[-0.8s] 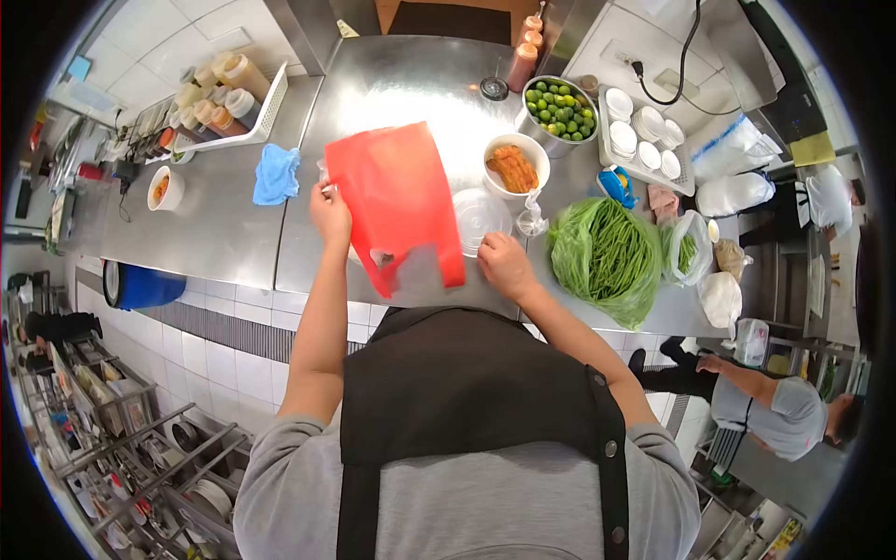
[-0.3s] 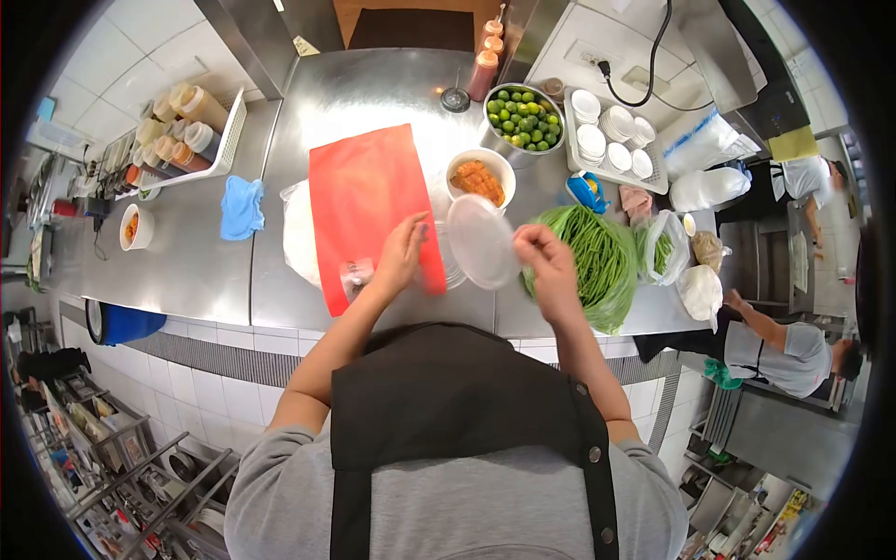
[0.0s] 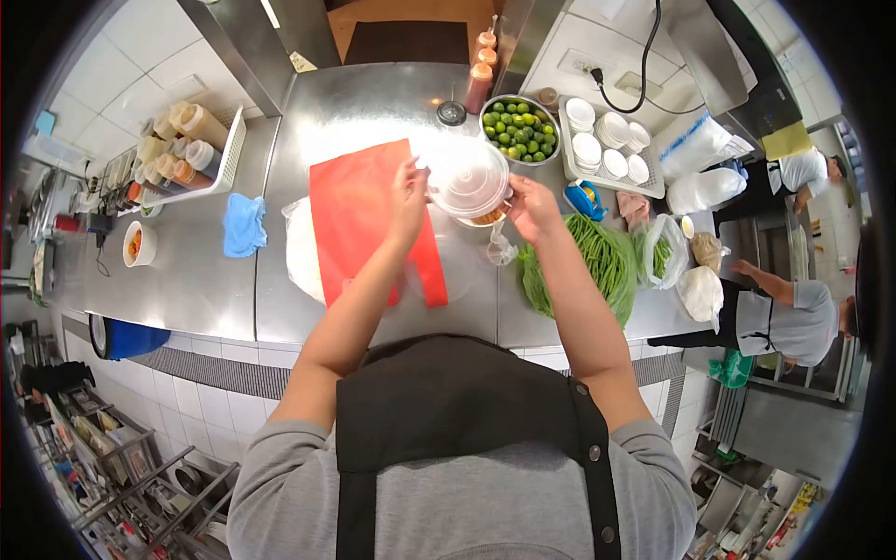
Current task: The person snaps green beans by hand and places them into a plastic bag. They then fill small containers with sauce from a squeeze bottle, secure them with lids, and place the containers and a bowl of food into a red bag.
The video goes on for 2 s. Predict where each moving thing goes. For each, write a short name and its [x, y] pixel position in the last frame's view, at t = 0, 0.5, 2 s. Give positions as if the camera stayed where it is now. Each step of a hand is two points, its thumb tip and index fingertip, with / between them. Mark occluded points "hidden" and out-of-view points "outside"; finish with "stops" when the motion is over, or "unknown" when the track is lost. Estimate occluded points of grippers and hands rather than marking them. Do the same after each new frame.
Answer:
left hand: [421, 169]/[423, 157] [471, 189]/[422, 150] [489, 219]/[478, 152]
right hand: [511, 174]/[504, 175] [496, 183]/[493, 181] [519, 191]/[516, 192]

